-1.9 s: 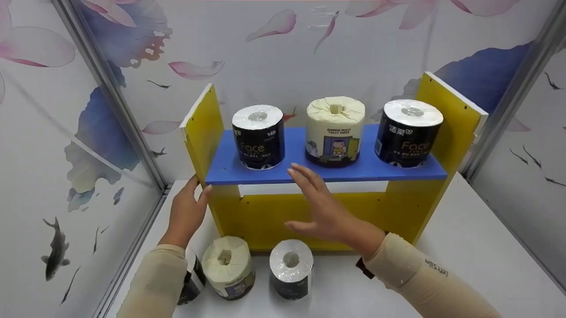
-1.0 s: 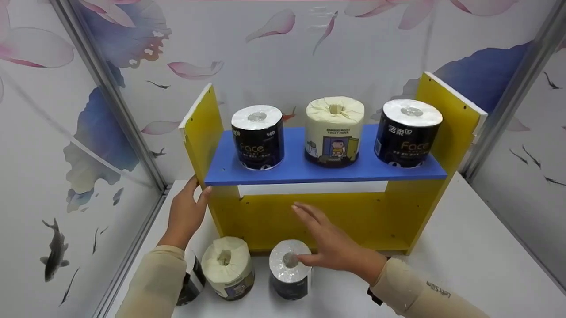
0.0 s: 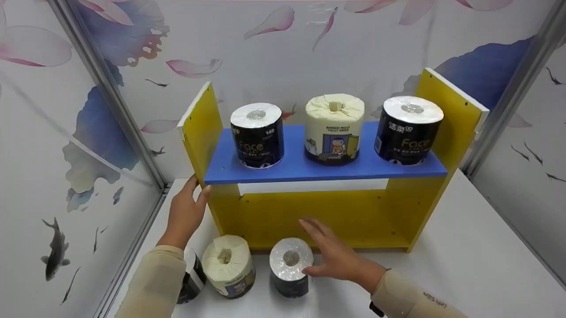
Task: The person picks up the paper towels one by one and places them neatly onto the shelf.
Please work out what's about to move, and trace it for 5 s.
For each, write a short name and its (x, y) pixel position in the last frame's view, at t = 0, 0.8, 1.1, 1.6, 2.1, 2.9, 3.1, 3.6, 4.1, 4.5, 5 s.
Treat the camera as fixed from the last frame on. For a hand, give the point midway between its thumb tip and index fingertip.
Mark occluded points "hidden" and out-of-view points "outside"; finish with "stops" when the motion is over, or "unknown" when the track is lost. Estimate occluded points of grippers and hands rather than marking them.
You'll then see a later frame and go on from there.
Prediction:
right hand: (304, 244) (306, 251) (307, 252) (307, 256) (303, 257) (297, 259) (297, 259) (299, 259) (299, 259) (301, 259) (305, 258)

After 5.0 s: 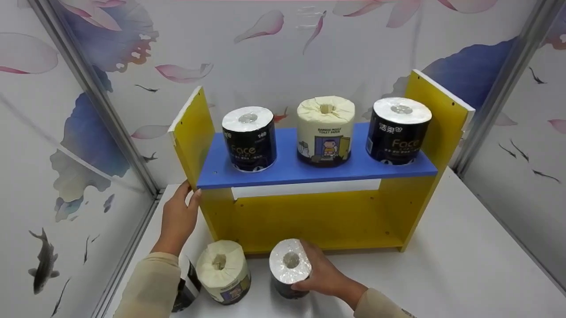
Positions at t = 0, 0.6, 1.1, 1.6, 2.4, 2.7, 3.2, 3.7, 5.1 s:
black-wrapped paper roll: (290, 269) (302, 263) (308, 262) (313, 261) (329, 248) (337, 239) (350, 230) (357, 220) (367, 209)
right hand: (300, 261) (311, 256) (318, 255) (323, 253) (338, 241) (346, 233) (358, 224) (365, 214) (373, 200)

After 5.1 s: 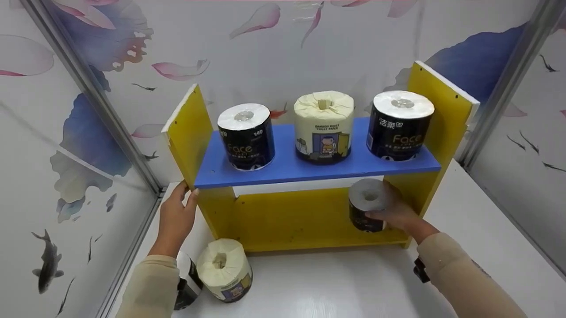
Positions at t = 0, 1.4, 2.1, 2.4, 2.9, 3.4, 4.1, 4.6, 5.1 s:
right hand: (375, 196) (377, 198) (379, 199) (379, 197) (383, 194) (384, 196) (386, 194) (379, 188) (371, 183)

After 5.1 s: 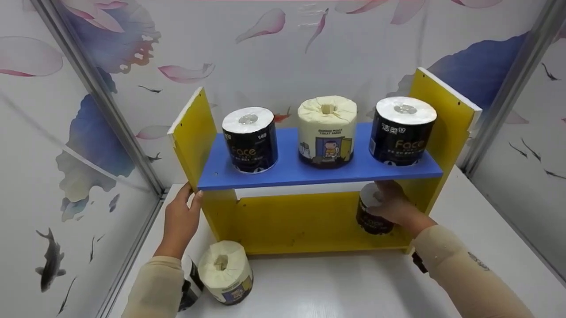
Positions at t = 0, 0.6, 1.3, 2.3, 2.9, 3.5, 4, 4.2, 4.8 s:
right hand: (373, 188) (366, 200) (354, 218) (330, 230) (315, 234) (303, 240) (290, 245) (286, 245) (271, 245)

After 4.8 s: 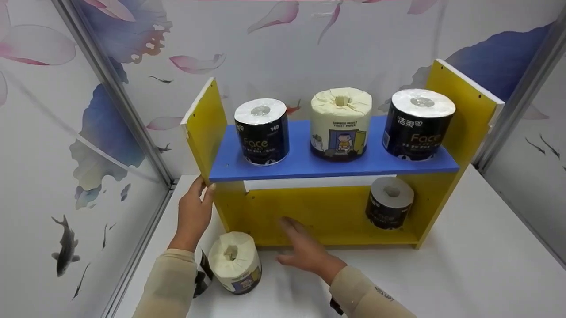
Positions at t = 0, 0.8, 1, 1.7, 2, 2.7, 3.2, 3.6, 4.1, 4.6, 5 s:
right hand: (281, 237) (270, 241) (265, 241) (253, 249) (248, 254) (243, 256) stops

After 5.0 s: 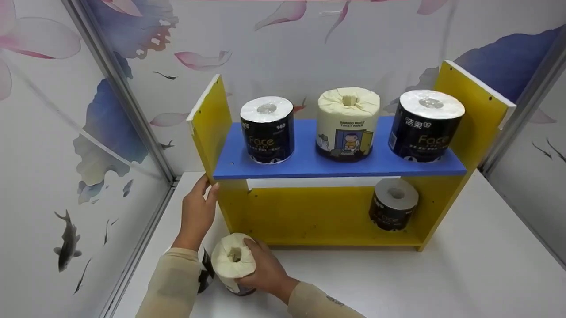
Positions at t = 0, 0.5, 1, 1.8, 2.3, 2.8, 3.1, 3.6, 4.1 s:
cream-wrapped cartoon paper roll: (236, 264) (237, 266) (240, 266) (247, 263) (252, 258) (256, 255) (259, 251) (271, 241) (284, 229)
right hand: (244, 258) (244, 260) (249, 260) (255, 256) (261, 250) (266, 247) (270, 243) (283, 234) (296, 224)

